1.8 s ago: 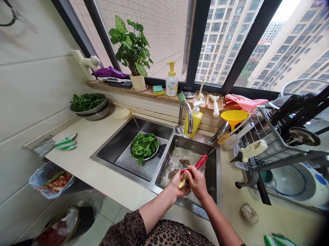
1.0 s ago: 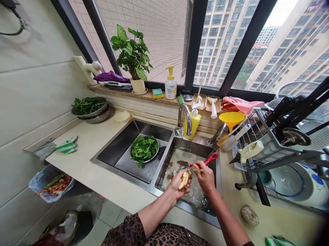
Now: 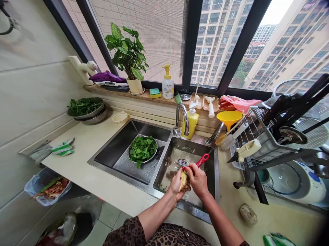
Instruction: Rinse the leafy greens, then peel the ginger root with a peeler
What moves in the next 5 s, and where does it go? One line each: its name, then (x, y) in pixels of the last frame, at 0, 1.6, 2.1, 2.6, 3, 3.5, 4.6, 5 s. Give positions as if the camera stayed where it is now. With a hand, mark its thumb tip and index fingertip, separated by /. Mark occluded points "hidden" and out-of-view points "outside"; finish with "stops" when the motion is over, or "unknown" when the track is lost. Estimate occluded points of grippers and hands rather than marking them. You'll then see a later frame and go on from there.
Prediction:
ginger root: hidden (183, 177) (184, 177) (176, 173) (179, 176) (181, 178) (177, 176) (181, 180)
red peeler: (199, 163) (196, 162) (202, 163) (195, 176) (199, 162) (196, 161) (195, 175) (196, 162)
right hand: (187, 168)/(187, 168) (186, 168)/(186, 169) (189, 168)/(191, 166) (191, 185)/(191, 186) (188, 169)/(186, 168) (186, 168)/(185, 166) (189, 176)/(191, 181) (187, 169)/(185, 167)

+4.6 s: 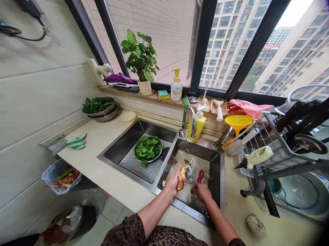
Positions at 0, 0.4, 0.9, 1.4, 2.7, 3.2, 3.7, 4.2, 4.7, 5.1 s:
ginger root: (182, 178) (186, 182) (187, 179) (187, 180) (185, 178) (187, 182) (181, 174) (181, 170) (186, 175) (185, 177)
red peeler: (200, 179) (201, 165) (203, 165) (203, 165) (214, 165) (206, 165) (197, 185) (201, 174) (204, 169) (207, 166)
left hand: (182, 167)/(183, 171) (188, 170)/(188, 174) (186, 170)/(186, 175) (186, 167)/(188, 172) (184, 168)/(187, 174) (191, 173)/(192, 179) (183, 168)/(182, 166) (185, 167)/(181, 165) (187, 172)/(186, 169) (185, 174)/(185, 172)
right hand: (193, 179)/(196, 184) (192, 171)/(190, 170) (193, 169)/(192, 167) (192, 172)/(190, 170) (201, 168)/(200, 166) (195, 172)/(193, 168) (190, 186)/(195, 192) (197, 171)/(196, 172) (194, 171)/(193, 171) (195, 169)/(196, 170)

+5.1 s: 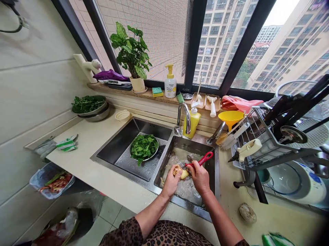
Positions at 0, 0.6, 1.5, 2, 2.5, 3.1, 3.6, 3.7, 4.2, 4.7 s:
red peeler: (202, 161) (199, 161) (202, 171) (196, 164) (197, 175) (200, 161) (195, 180) (197, 173) (204, 159) (203, 160)
left hand: (181, 170)/(181, 168) (180, 168)/(179, 168) (182, 176)/(177, 170) (182, 178)/(178, 172) (178, 168)/(176, 168) (184, 177)/(183, 166) (178, 172)/(178, 164) (178, 172)/(178, 165) (183, 178)/(183, 168) (185, 175)/(183, 168)
right hand: (190, 164)/(192, 165) (192, 165)/(192, 166) (192, 173)/(193, 176) (188, 166)/(187, 168) (190, 180)/(191, 182) (189, 163)/(188, 164) (192, 186)/(193, 186) (191, 179)/(191, 180) (192, 162)/(192, 163) (192, 162)/(192, 162)

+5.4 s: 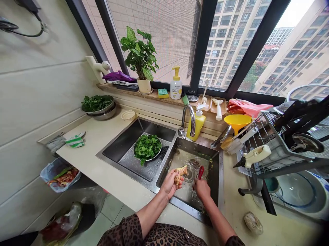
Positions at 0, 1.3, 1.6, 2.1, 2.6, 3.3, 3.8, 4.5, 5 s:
ginger root: (180, 174) (184, 178) (185, 179) (186, 180) (185, 179) (185, 177) (185, 176) (182, 173) (186, 180)
red peeler: (199, 176) (213, 165) (209, 162) (204, 160) (207, 160) (205, 165) (203, 166) (208, 166) (202, 164)
left hand: (180, 172)/(180, 170) (181, 174)/(182, 178) (181, 175)/(181, 180) (181, 176)/(179, 181) (182, 176)/(179, 182) (180, 176)/(178, 182) (186, 178)/(185, 176) (185, 181)/(185, 175) (190, 186)/(189, 180)
right hand: (193, 179)/(195, 183) (198, 166)/(199, 166) (197, 167)/(197, 167) (195, 170)/(195, 169) (196, 169)/(195, 168) (198, 168)/(198, 167) (196, 165)/(194, 167) (197, 168)/(197, 169) (195, 168)/(194, 168)

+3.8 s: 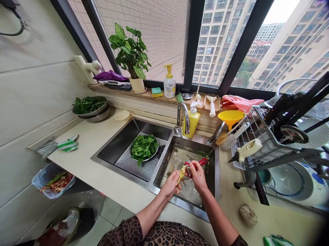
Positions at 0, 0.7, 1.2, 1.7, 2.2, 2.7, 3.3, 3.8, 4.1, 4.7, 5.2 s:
red peeler: (199, 163) (204, 163) (198, 161) (202, 162) (194, 165) (198, 163) (204, 163) (205, 164) (202, 161) (204, 162) (193, 163)
left hand: (182, 176)/(182, 173) (182, 178)/(182, 173) (186, 183)/(186, 178) (187, 182)/(186, 179) (184, 179)/(186, 173) (183, 176)/(187, 170) (183, 177)/(184, 173) (188, 181)/(188, 177) (188, 185)/(188, 177) (182, 182)/(183, 171) (181, 183)/(183, 174)
right hand: (192, 163)/(191, 164) (194, 165)/(193, 166) (191, 165)/(191, 165) (191, 166)/(191, 166) (186, 174)/(184, 172) (188, 169)/(186, 167) (194, 166)/(194, 166) (195, 166)/(194, 166) (193, 166)/(193, 165) (196, 171)/(193, 172) (187, 176)/(186, 182)

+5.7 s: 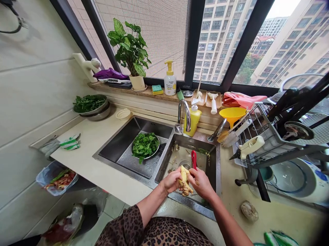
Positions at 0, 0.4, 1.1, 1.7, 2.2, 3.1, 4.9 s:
ginger root: (185, 180) (184, 179) (180, 169) (180, 172) (180, 173) (178, 166) hidden
red peeler: (194, 163) (194, 164) (204, 163) (203, 161) (211, 160) (202, 164) hidden
left hand: (182, 179)/(185, 173) (182, 179)/(184, 172) (184, 170)/(180, 164) (182, 173)/(178, 168) (182, 173)/(178, 168) (179, 168)/(175, 162) unknown
right hand: (188, 173)/(189, 180) (190, 175)/(186, 179) (193, 165)/(192, 166) (194, 165)/(194, 164) (198, 161)/(198, 162) (196, 169)/(193, 168) unknown

